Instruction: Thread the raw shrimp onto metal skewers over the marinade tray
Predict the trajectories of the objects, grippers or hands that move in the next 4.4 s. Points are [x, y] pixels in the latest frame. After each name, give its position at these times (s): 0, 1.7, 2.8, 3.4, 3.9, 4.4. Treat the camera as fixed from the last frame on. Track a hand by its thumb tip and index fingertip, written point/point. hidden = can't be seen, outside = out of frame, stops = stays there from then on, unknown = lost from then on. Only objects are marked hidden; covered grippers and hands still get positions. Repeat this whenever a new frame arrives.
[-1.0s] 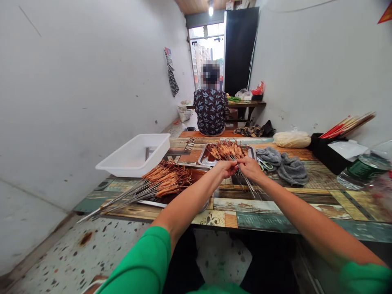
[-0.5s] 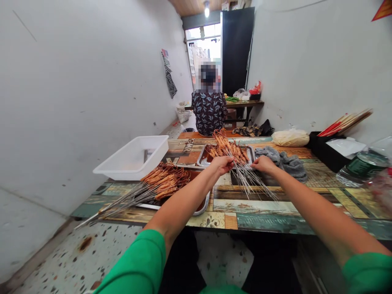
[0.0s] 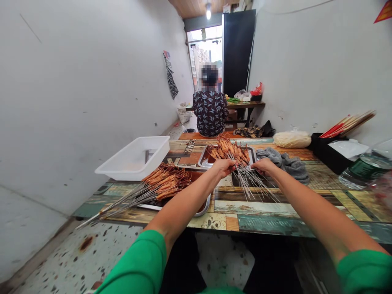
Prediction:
bunch of marinated seafood skewers: [233, 162] [232, 163] [233, 163] [232, 163] [233, 145] [225, 142]
right hand: [250, 162]/[252, 161] [237, 153]/[239, 161] [239, 159]/[239, 162] [235, 165]/[231, 165] [230, 153]/[233, 157] [222, 157]/[225, 158]

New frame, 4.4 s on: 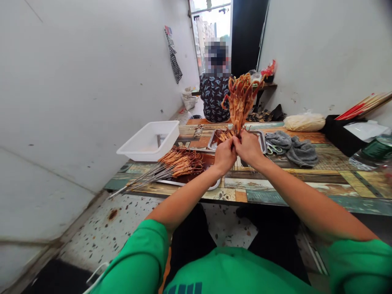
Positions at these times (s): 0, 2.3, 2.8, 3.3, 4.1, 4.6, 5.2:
bunch of marinated seafood skewers: [238, 123] [238, 143] [257, 141] [262, 138] [265, 143] stops
left hand: [236, 144]/[238, 146] [249, 156]/[248, 160] [268, 154]/[280, 146] [279, 145]/[285, 147] [292, 156]/[294, 156] [291, 160]/[293, 162] [297, 157]/[302, 157]
right hand: [235, 137]/[236, 139] [236, 148]/[239, 154] unknown

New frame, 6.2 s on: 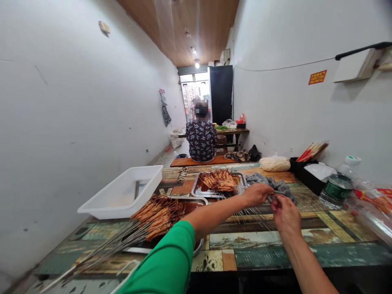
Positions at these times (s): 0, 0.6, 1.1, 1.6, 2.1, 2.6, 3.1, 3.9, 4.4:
left hand: [270, 194]/[273, 194] [268, 194]/[275, 193] [270, 196]/[273, 198] [267, 190]/[271, 190] [263, 187]/[268, 187] stops
right hand: [274, 195]/[276, 196] [269, 195]/[273, 204] [279, 200]/[285, 189] [266, 197]/[267, 203] [306, 194]/[284, 186] [270, 203]/[271, 206] unknown

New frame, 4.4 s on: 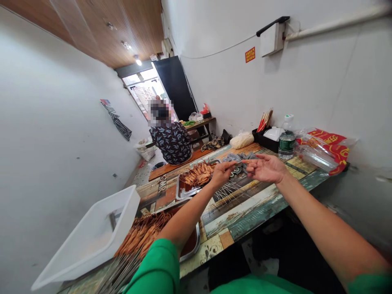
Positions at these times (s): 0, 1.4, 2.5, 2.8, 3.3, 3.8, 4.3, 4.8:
bunch of marinated seafood skewers: [210, 171] [213, 172] [214, 169] [211, 168] [210, 170] [205, 175] [202, 187] [183, 207]
left hand: [235, 167]/[239, 163] [238, 170]/[242, 166] [237, 164]/[240, 164] [231, 164]/[236, 164] [230, 168]/[236, 165] [213, 170]/[218, 166] [214, 189]/[210, 186] [198, 219]/[197, 231]
right hand: [256, 157]/[248, 158] [261, 160]/[249, 163] [239, 164]/[233, 165] [236, 163]/[233, 166] [236, 163]/[232, 164] [231, 166]/[230, 163] [223, 209]/[220, 201] [210, 234]/[207, 227]

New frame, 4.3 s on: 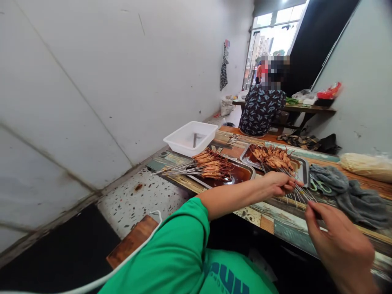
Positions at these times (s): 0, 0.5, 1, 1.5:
bunch of marinated seafood skewers: [283, 172] [265, 173] [230, 199] [223, 194]
left hand: [294, 184]/[297, 180] [272, 193]/[264, 199] [226, 213]/[223, 213] [215, 203]/[213, 207]
right hand: [306, 211]/[308, 202] [273, 212]/[267, 204] [223, 202]/[221, 211] [217, 196]/[213, 203]

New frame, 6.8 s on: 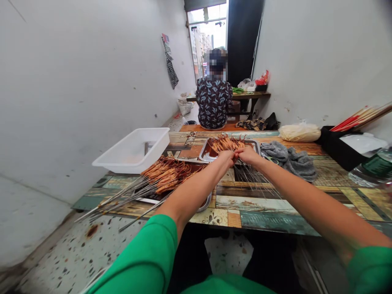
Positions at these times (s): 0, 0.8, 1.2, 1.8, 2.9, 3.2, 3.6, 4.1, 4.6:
bunch of marinated seafood skewers: [233, 153] [235, 155] [237, 156] [234, 155] [234, 157] [236, 158] [235, 157] [232, 141] [226, 135]
right hand: [233, 153]/[233, 154] [243, 152]/[244, 153] [239, 151]/[239, 153] [234, 154]/[236, 156] [250, 151]/[251, 152] [240, 149]/[240, 151] [234, 151]/[235, 152] [232, 145]/[233, 148] [226, 145]/[228, 147]

